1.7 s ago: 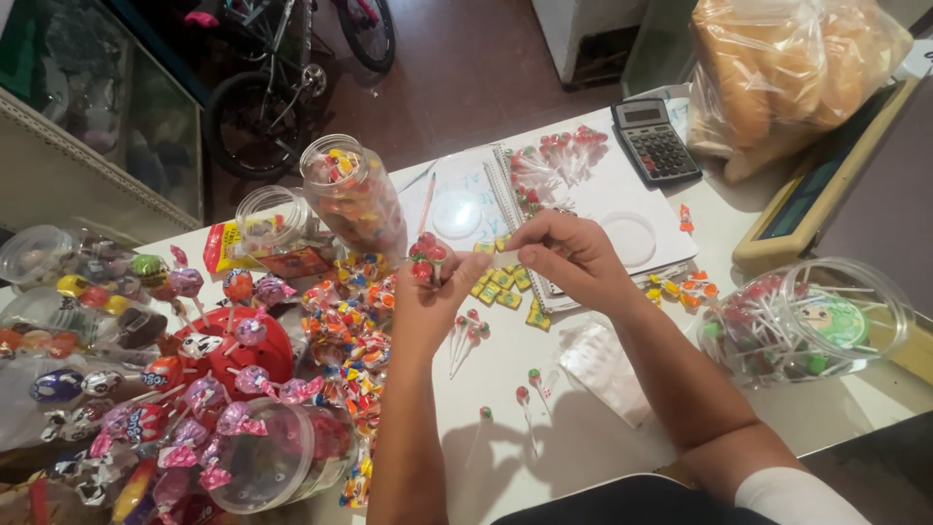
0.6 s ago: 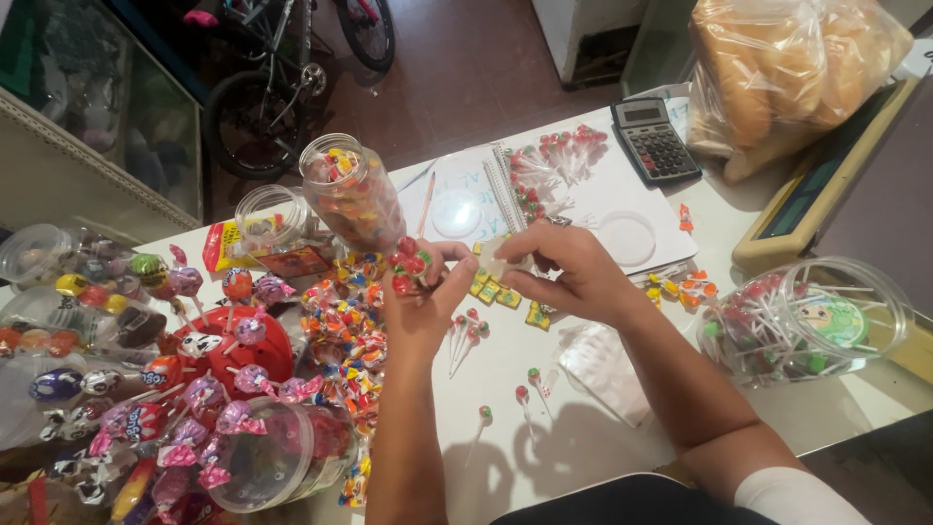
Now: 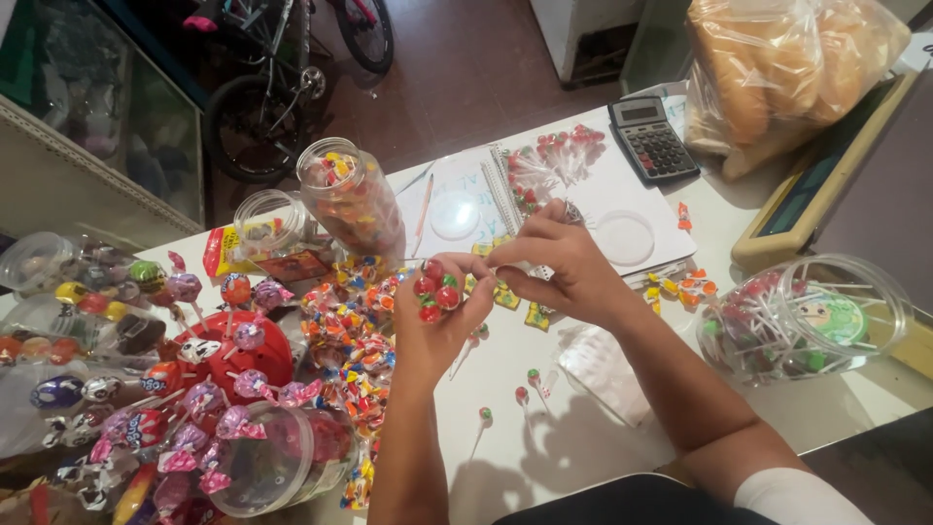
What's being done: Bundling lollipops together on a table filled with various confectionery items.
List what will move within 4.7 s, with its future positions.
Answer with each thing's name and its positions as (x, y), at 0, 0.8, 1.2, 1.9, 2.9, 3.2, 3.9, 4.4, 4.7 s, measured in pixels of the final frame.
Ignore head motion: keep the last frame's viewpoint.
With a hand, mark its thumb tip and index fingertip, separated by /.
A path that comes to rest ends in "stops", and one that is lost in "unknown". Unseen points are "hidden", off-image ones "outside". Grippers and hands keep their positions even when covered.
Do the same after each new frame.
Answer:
bunch of red and green lollipops: (437, 290) (437, 287) (439, 262) (474, 274) (456, 258) (464, 260) (493, 267) (497, 271) (500, 275)
left hand: (489, 280)/(471, 300) (472, 278)/(462, 291) (460, 265)/(454, 275) (481, 288)/(476, 271) (464, 279)/(450, 257) (475, 288)/(458, 252) (484, 292)/(494, 225) (486, 284)/(501, 231) (484, 285)/(504, 229)
right hand: (499, 274)/(483, 267) (487, 272)/(472, 278) (503, 276)/(495, 275) (498, 291)/(490, 290) (485, 298)/(478, 293) (484, 290)/(483, 281) (490, 285)/(501, 284) (496, 281)/(505, 278) (500, 275)/(509, 243)

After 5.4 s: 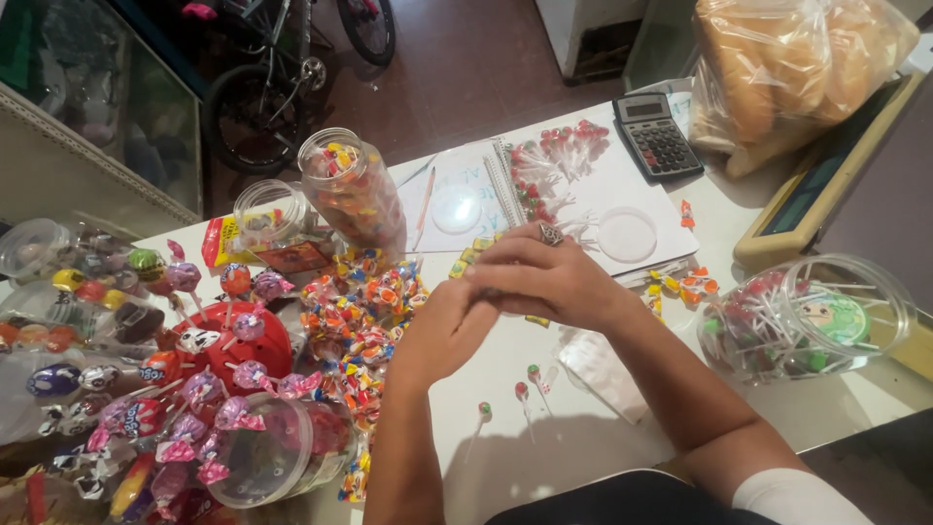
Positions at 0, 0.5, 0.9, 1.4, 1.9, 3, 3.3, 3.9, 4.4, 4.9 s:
bunch of red and green lollipops: (516, 288) (523, 299) (530, 305) (539, 259) (529, 265) (531, 286) (519, 289) (526, 245) (539, 249) (531, 252)
roll of clear tape: hidden hidden hidden (524, 288) (512, 288) (464, 279) (477, 305) (509, 305) (493, 294) (493, 291)
left hand: (479, 302)/(508, 307) (513, 337)/(511, 237) (512, 337)/(518, 249) (514, 309)/(478, 230) (504, 285)/(521, 274) (467, 282)/(461, 274) (481, 313)/(483, 294) (505, 336)/(507, 316) (506, 293)/(477, 274) (507, 263)/(506, 252)
right hand: (495, 301)/(470, 277) (497, 312)/(479, 293) (504, 322)/(499, 313) (524, 267)/(532, 259) (518, 267)/(532, 259) (507, 311)/(510, 301) (493, 311)/(494, 295) (509, 256)/(513, 246) (521, 258)/(522, 235) (518, 256)/(523, 239)

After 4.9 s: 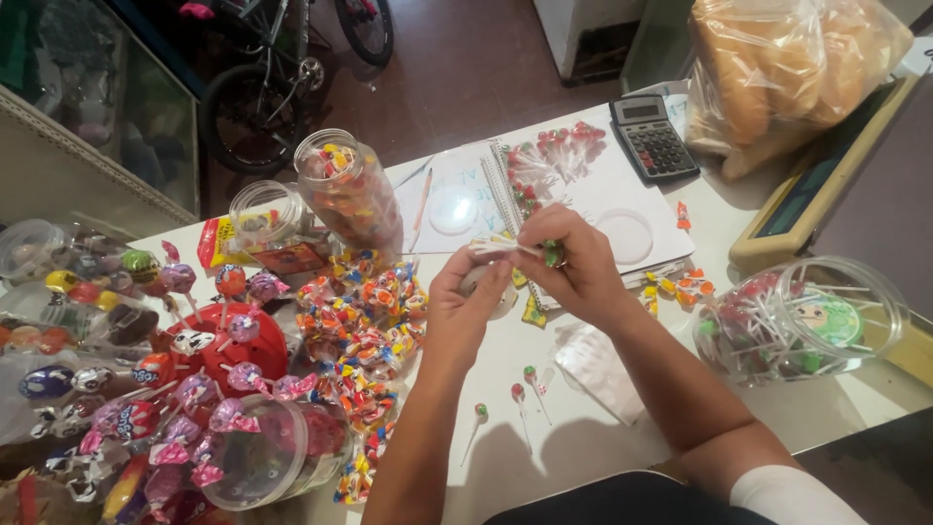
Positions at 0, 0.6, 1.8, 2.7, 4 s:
bunch of red and green lollipops: (528, 252) (527, 252) (545, 291) (543, 296) (549, 329)
roll of clear tape: (490, 292) (478, 285) (479, 305) (469, 286) (445, 309)
left hand: (504, 263)/(503, 253) (522, 268)/(510, 261) (483, 320)/(469, 305) (470, 296)/(464, 288) (436, 312)/(418, 287)
right hand: (515, 257)/(521, 240) (522, 256)/(522, 244) (525, 308)/(518, 304) (515, 322)/(513, 306) (518, 336)/(523, 325)

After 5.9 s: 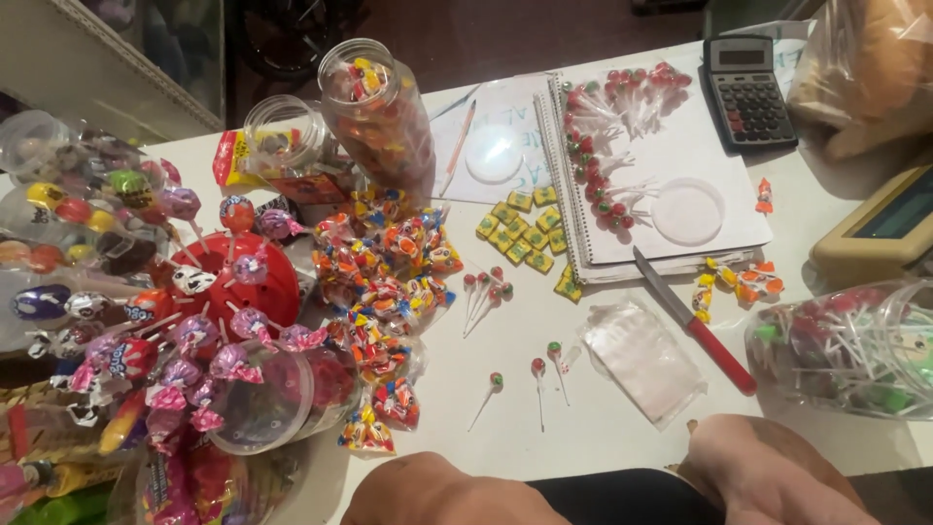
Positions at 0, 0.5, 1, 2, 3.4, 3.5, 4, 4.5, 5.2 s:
bunch of red and green lollipops: hidden hidden (693, 522) (588, 359) (556, 272) (579, 290) (620, 414) (629, 451) (612, 153)
roll of clear tape: hidden hidden (403, 372) (494, 332) (447, 301) (463, 308) (490, 372) (509, 382) (412, 365)
right hand: (533, 29)/(533, 19) (386, 165)/(383, 119) outside (569, 369)/(599, 351) (543, 363)/(534, 303) (561, 343)/(537, 268) (616, 389)/(587, 368) (637, 390)/(610, 388) (645, 163)/(639, 168)

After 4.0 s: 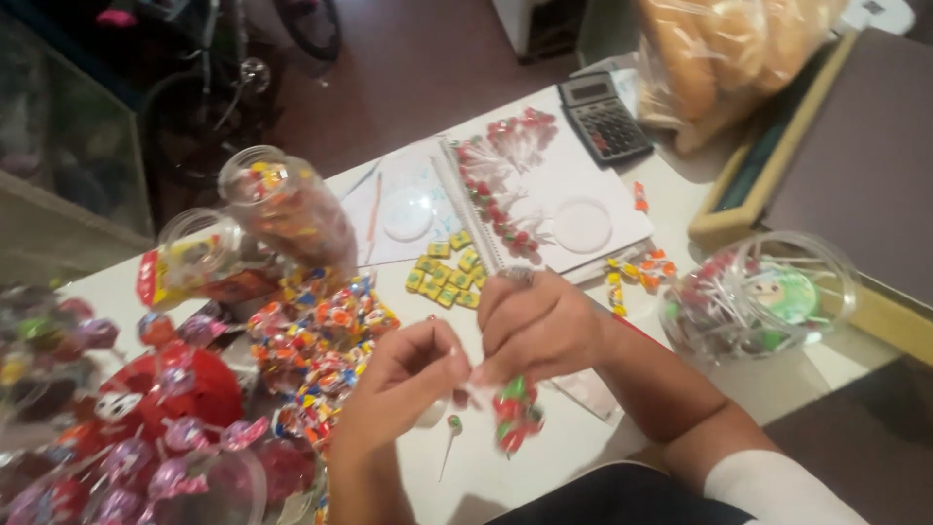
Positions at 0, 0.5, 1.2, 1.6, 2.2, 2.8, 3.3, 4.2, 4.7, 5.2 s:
bunch of red and green lollipops: (512, 408) (517, 445) (506, 189) (498, 186) stops
roll of clear tape: (429, 410) (447, 414) (351, 423) (377, 434) (401, 445) stops
small clear plastic bag: hidden hidden hidden hidden hidden hidden (547, 356) (550, 382) (478, 342) (498, 369)
left hand: (468, 361)/(458, 376) (476, 356)/(504, 356) (324, 363)/(351, 359) (349, 345)/(356, 339) (418, 440)/(412, 441) (448, 413)/(441, 413) (464, 445)/(458, 444) (547, 411)/(487, 324) (458, 345)/(445, 342) (457, 343)/(450, 358)
right hand: (497, 387)/(478, 377) (514, 384)/(496, 388) (532, 192)/(528, 197) (508, 208)/(500, 180) (590, 380)/(565, 353) (563, 366)/(550, 358) (553, 371)/(554, 369) (566, 343)/(561, 338) (485, 348)/(490, 318) (569, 306)/(566, 297)

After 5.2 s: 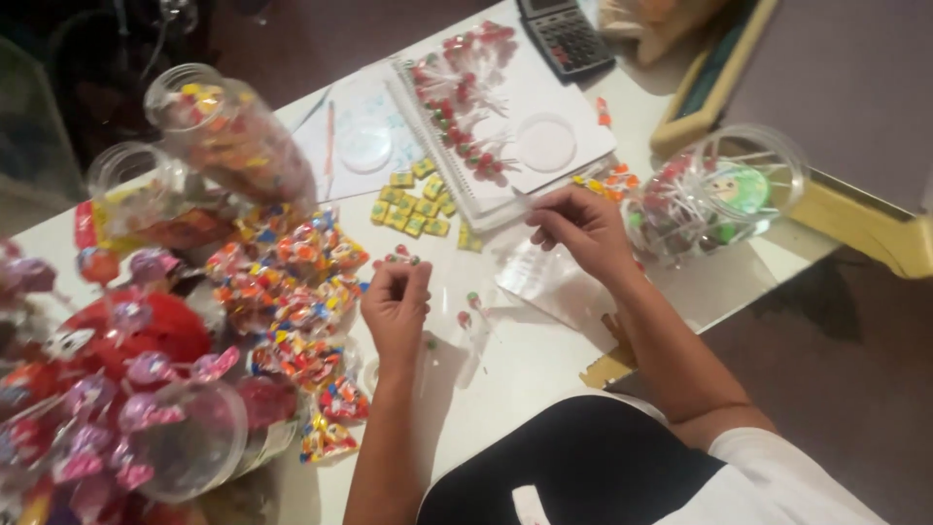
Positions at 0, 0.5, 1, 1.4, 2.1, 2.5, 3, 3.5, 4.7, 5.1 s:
small clear plastic bag: (469, 284) (409, 273) (389, 273) (416, 268) (398, 278) (385, 255) (394, 254) (382, 274) (397, 275) (391, 276)
left hand: (425, 262)/(420, 277) (393, 257)/(376, 248) (385, 261)/(373, 256) (430, 274)/(401, 251) (392, 267)/(396, 274) (372, 263)/(372, 263) (399, 266)/(377, 253) (379, 263)/(390, 271) (405, 267)/(386, 252) (374, 267)/(361, 289)
right hand: (536, 215)/(532, 206) (532, 243)/(534, 200) (395, 276)/(390, 254) (430, 270)/(422, 264) (394, 267)/(405, 276) (409, 286)/(395, 256) (402, 243)/(392, 234) (397, 245)/(396, 251) (398, 260)/(407, 263) (401, 249)/(412, 253)

